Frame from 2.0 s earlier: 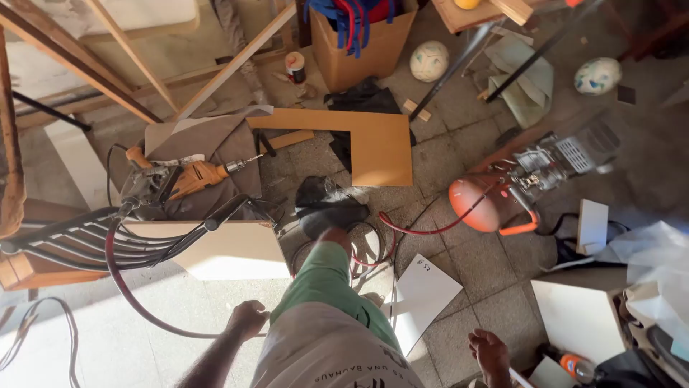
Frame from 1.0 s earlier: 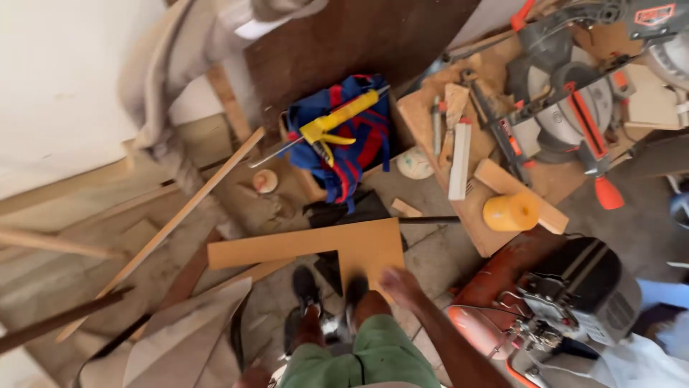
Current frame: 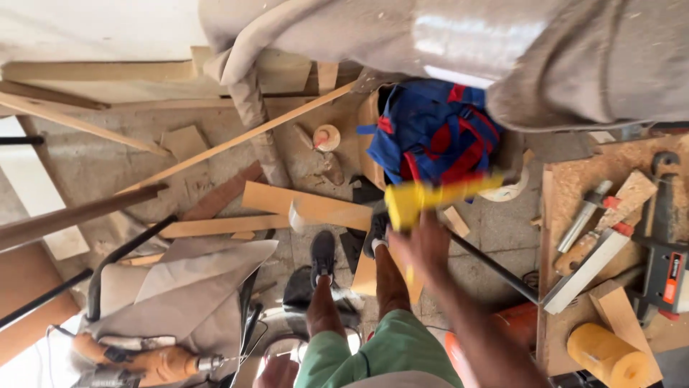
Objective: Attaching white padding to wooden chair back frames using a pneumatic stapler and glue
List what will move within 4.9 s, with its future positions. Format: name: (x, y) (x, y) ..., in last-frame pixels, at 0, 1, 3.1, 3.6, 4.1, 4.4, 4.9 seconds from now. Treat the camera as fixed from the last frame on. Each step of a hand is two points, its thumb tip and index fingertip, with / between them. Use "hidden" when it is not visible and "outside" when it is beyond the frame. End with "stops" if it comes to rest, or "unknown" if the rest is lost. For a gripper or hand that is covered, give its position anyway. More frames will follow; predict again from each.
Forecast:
yellow caulking gun: (428, 197) (283, 178) hidden hidden hidden hidden hidden
blue and red backpack: (436, 131) (436, 131) (436, 131) (436, 131) (436, 131) (450, 141) (478, 142)
left hand: (297, 343)/(294, 340) (275, 232)/(281, 235) unknown
right hand: (387, 234)/(413, 222) (380, 279)/(387, 271) unknown

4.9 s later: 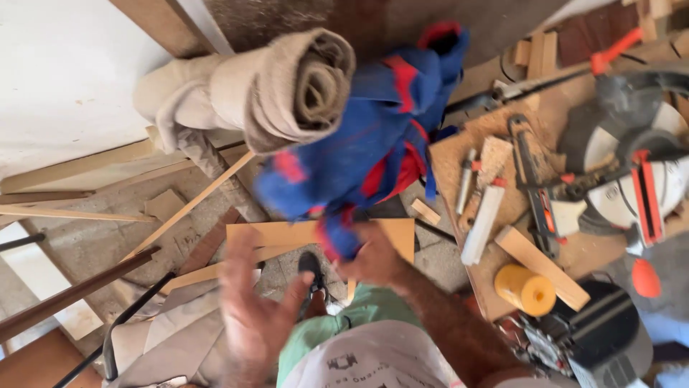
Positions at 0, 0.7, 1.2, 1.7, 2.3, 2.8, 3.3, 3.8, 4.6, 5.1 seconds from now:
blue and red backpack: (366, 140) (200, 300) (279, 212) stops
blue pneumatic stapler: hidden (373, 166) hidden hidden (322, 228) outside outside outside outside outside
left hand: (305, 278)/(255, 242) (153, 336)/(120, 352) (298, 289)/(287, 275) unknown
right hand: (334, 267)/(335, 258) outside/(277, 381) (360, 228)/(359, 217) (370, 173)/(373, 159) (376, 237)/(367, 228) outside outside outside outside outside

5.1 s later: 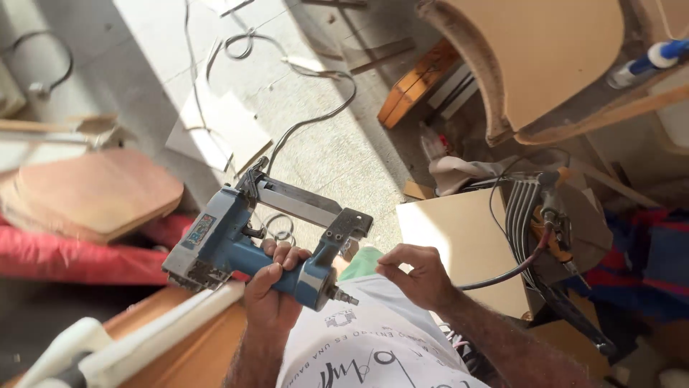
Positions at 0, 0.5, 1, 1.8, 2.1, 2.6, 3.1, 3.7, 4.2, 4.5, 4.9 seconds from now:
blue pneumatic stapler: (264, 239) (479, 21) outside (556, 31) (553, 34) (567, 35) (581, 30) (558, 40) (586, 11) (578, 12) (601, 1)
left hand: (280, 270)/(269, 257) (461, 28)/(459, 33) outside (499, 45)/outside (498, 44)/(540, 13) (532, 15)/outside (518, 23)/(534, 10) (499, 64)/(543, 22) (528, 17)/outside (499, 51)/outside (529, 20)/outside
right hand: (376, 271)/(379, 266) (461, 207)/(475, 212) outside/(540, 3) (547, 48)/(554, 61) (544, 40)/(556, 46) (565, 16)/(574, 16) (562, 25)/(573, 30) (545, 53)/(560, 64) (582, 7)/outside outside outside

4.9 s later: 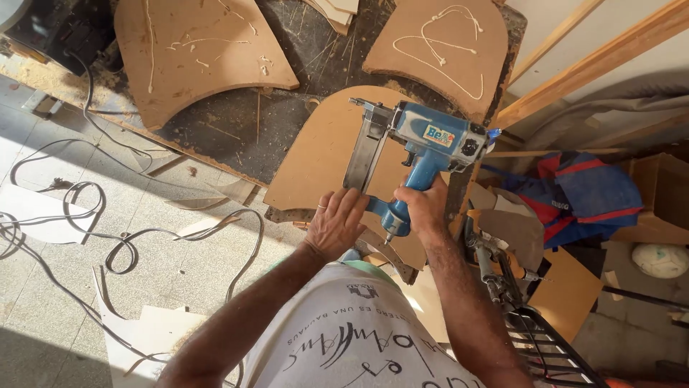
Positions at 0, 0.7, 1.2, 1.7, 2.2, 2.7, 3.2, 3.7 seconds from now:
blue pneumatic stapler: (411, 153) (386, 159) (386, 159) (386, 159) (386, 159) (386, 159) (390, 154) (389, 153)
grey pneumatic nail gun: (490, 269) (486, 254) (490, 254) (477, 266) (483, 250) (505, 248) (502, 240) (502, 240)
red air hose: (494, 311) (494, 311) (569, 369) (580, 363) outside outside (425, 319) (442, 279)
left hand: (370, 222)/(368, 198) (363, 243)/(365, 226) (511, 317)/(532, 293) (531, 364)/(512, 325) (534, 304)/(520, 280) (487, 274)/(494, 265) (438, 188)/(442, 173) (428, 200)/(401, 192)
right hand: (394, 192)/(406, 178) (485, 245)/(483, 250) (522, 332)/(524, 313) (525, 374)/(533, 350) outside outside (390, 279)/(387, 282) (399, 251)/(388, 254)

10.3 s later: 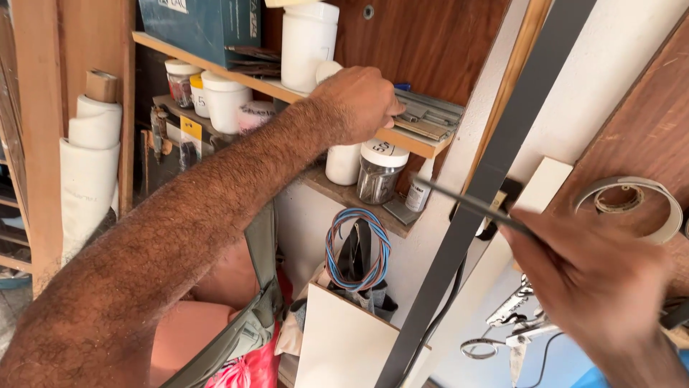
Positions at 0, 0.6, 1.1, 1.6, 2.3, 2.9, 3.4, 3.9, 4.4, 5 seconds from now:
strip of metal staples: (468, 203) (474, 369) outside outside outside hidden hidden hidden hidden hidden
left hand: (387, 124)/(400, 113) (368, 129)/(383, 105) unknown
right hand: (510, 226)/(513, 212) (496, 385)/(499, 368) unknown

